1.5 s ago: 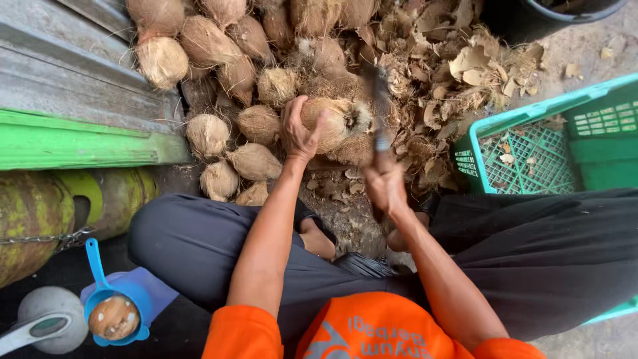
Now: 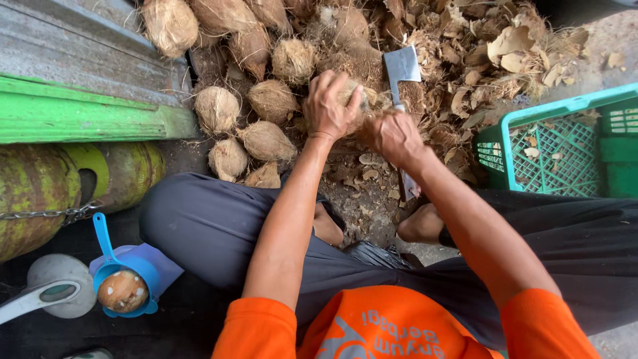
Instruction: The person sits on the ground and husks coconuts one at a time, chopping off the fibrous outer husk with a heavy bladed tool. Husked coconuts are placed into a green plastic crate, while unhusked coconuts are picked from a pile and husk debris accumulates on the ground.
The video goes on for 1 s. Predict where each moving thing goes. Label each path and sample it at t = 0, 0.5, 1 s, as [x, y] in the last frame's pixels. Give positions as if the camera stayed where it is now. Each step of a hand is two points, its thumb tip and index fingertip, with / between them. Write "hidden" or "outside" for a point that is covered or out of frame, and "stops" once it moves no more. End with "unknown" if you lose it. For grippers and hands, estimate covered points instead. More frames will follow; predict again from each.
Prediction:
strip of fibrous coconut husk: [370, 118] [348, 169] [484, 140]
left hand: [357, 87]/[344, 82] [345, 73]/[322, 82] [367, 110]/[330, 78]
right hand: [366, 131]/[367, 129] [359, 199]/[364, 203] [462, 186]/[457, 162]

